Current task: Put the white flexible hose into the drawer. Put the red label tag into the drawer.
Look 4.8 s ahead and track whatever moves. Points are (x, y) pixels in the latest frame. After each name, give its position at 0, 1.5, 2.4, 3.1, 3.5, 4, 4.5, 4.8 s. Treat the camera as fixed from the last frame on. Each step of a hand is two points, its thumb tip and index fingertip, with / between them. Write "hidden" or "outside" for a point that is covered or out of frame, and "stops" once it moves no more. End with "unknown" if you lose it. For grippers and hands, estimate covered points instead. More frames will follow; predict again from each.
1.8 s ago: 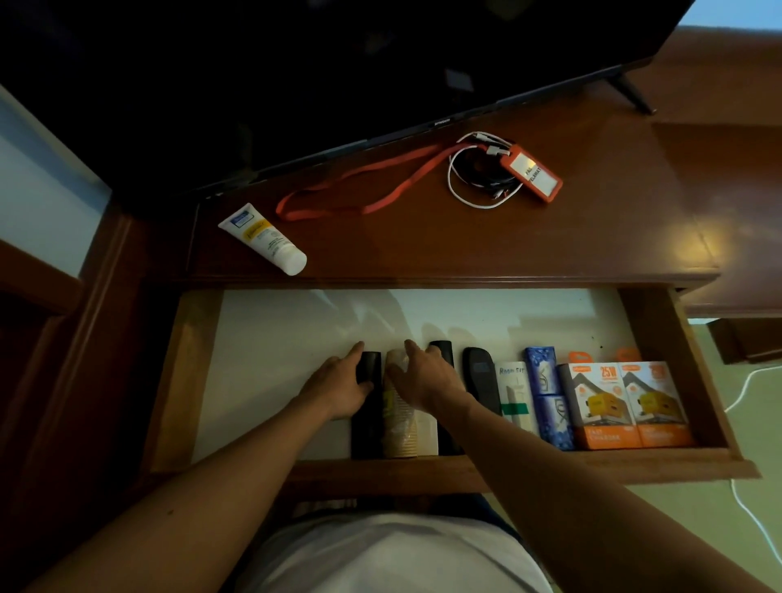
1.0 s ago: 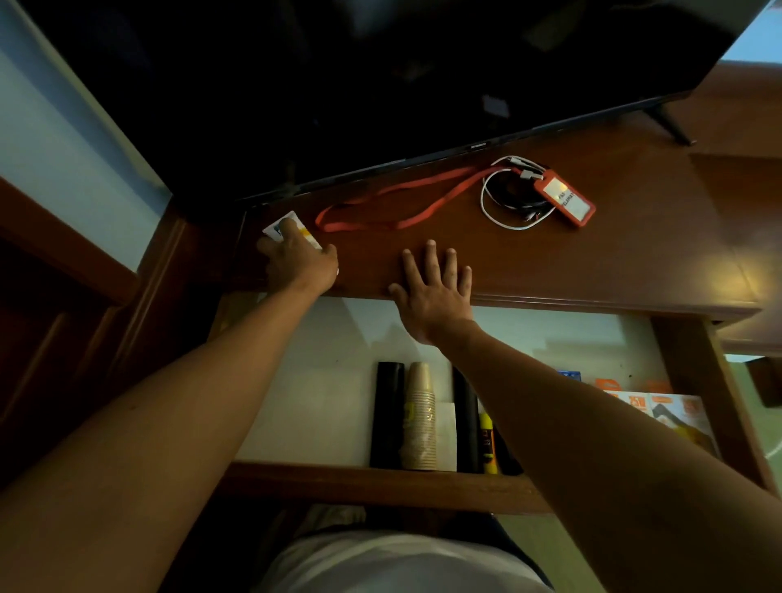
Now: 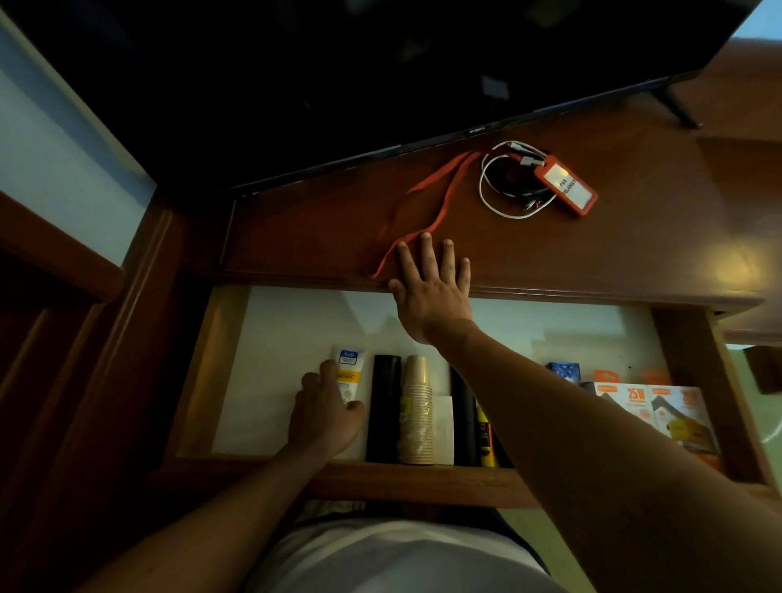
white cream tube: (347, 383) (385, 424) stops
red label tag with lanyard: (566, 185) (566, 185) (563, 177) (564, 206) (550, 199) (552, 250) (552, 196) (562, 230)
left hand: (359, 402)/(335, 366) (417, 295)/(414, 280) (503, 259)/(486, 224) (497, 245)/(494, 224) (529, 206)/(523, 206) (536, 216)/(530, 215) (526, 231)/(542, 241) (548, 268)/(546, 277)
right hand: (395, 277)/(407, 242) (452, 258)/(440, 256) (564, 194)/(580, 171) (565, 217)/(568, 204) (562, 208)/(549, 185) (563, 235)/(544, 218) (568, 200)/(569, 188) (572, 223)/(564, 200)

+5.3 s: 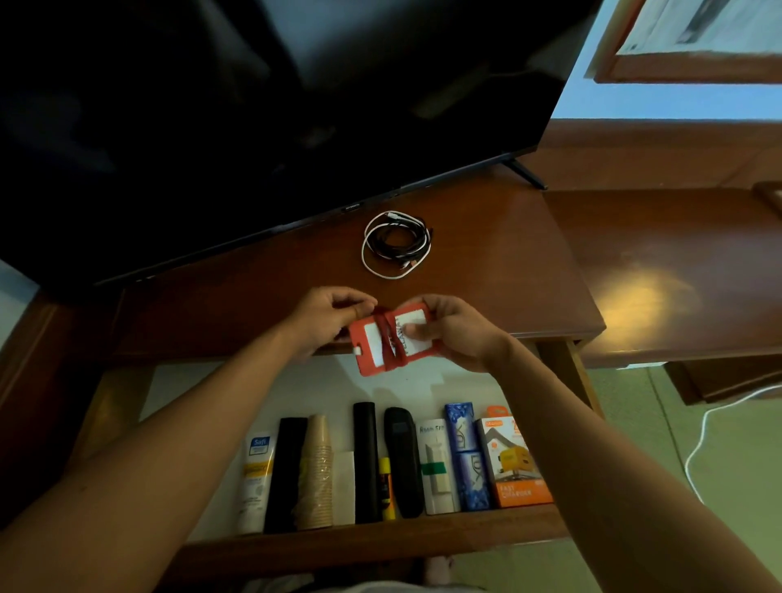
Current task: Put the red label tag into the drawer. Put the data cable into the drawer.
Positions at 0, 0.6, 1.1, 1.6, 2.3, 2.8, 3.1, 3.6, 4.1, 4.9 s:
red label tag with lanyard: (393, 339) (407, 316) (401, 350) (422, 375) (419, 388) (425, 387) (428, 391) (424, 384) stops
coiled black and white cables: (396, 242) (396, 242) (396, 242) (396, 242) (396, 242) (396, 242) (396, 242) (396, 242) (393, 242) (389, 262)
left hand: (369, 305)/(376, 302) (389, 346)/(390, 338) (392, 347)/(391, 312) (402, 377)/(402, 367) (357, 319)/(339, 289) (358, 320)/(340, 290) (357, 320)/(339, 290) (357, 319)/(340, 289) (329, 310)/(312, 279) (328, 311)/(311, 282)
right hand: (407, 331)/(396, 317) (419, 316)/(422, 301) (406, 337)/(401, 337) (417, 357)/(410, 359) (427, 376)/(419, 373) (425, 374)/(421, 370) (424, 381)/(424, 375) (418, 367)/(414, 363) (407, 227)/(436, 231) (419, 254)/(422, 249)

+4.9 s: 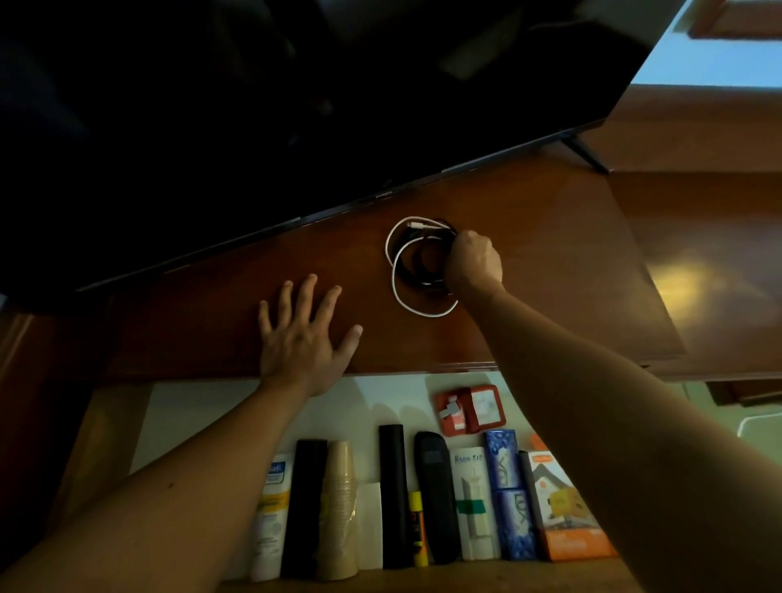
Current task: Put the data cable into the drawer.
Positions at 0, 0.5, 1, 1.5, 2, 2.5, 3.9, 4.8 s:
coiled black and white cables: (424, 263) (411, 320) (381, 445) (365, 400) (360, 399) (360, 402) (366, 401) (366, 401)
left hand: (356, 326)/(334, 288) (353, 328)/(333, 288) (318, 332)/(317, 298) (318, 332)/(316, 297) (317, 333)/(315, 297) (318, 332)/(316, 298) (322, 338)/(317, 299) (344, 565)/(334, 498)
right hand: (462, 255)/(465, 248) (452, 318)/(446, 315) (418, 427)/(417, 431) (405, 389)/(402, 392) (388, 382)/(392, 397) (363, 451)/(378, 361) (363, 429)/(383, 380) (469, 530)/(468, 473)

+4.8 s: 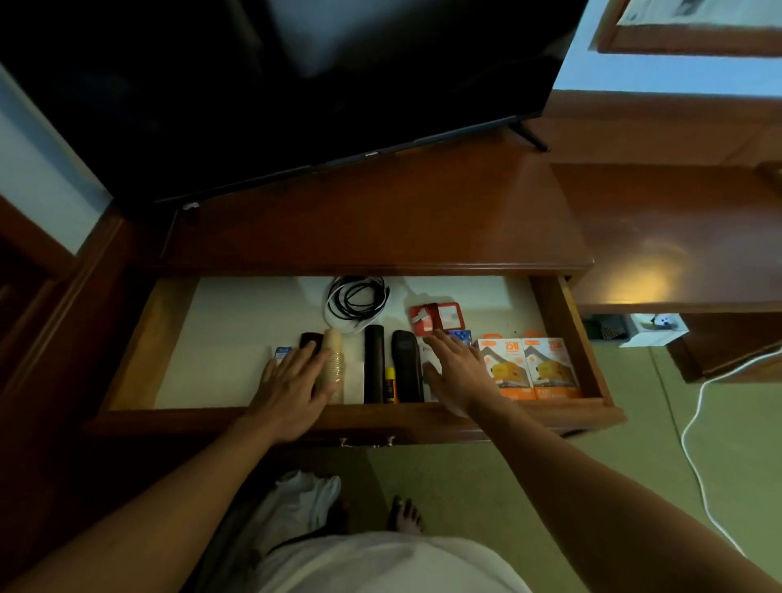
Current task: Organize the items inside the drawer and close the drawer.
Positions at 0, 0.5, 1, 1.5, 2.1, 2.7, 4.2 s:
wooden drawer: (358, 355) (358, 355) (357, 352) (357, 348) (356, 326) (357, 306) (358, 295)
left hand: (333, 382)/(327, 346) (325, 433)/(322, 384) (322, 427)/(301, 378) (325, 417)/(301, 371) (326, 367)/(300, 319) (333, 321)/(312, 253) (334, 277)/(327, 231)
right hand: (423, 362)/(425, 331) (425, 416)/(436, 380) (426, 425)/(447, 375) (429, 414)/(449, 367) (417, 368)/(443, 324) (412, 324)/(430, 254) (416, 278)/(419, 233)

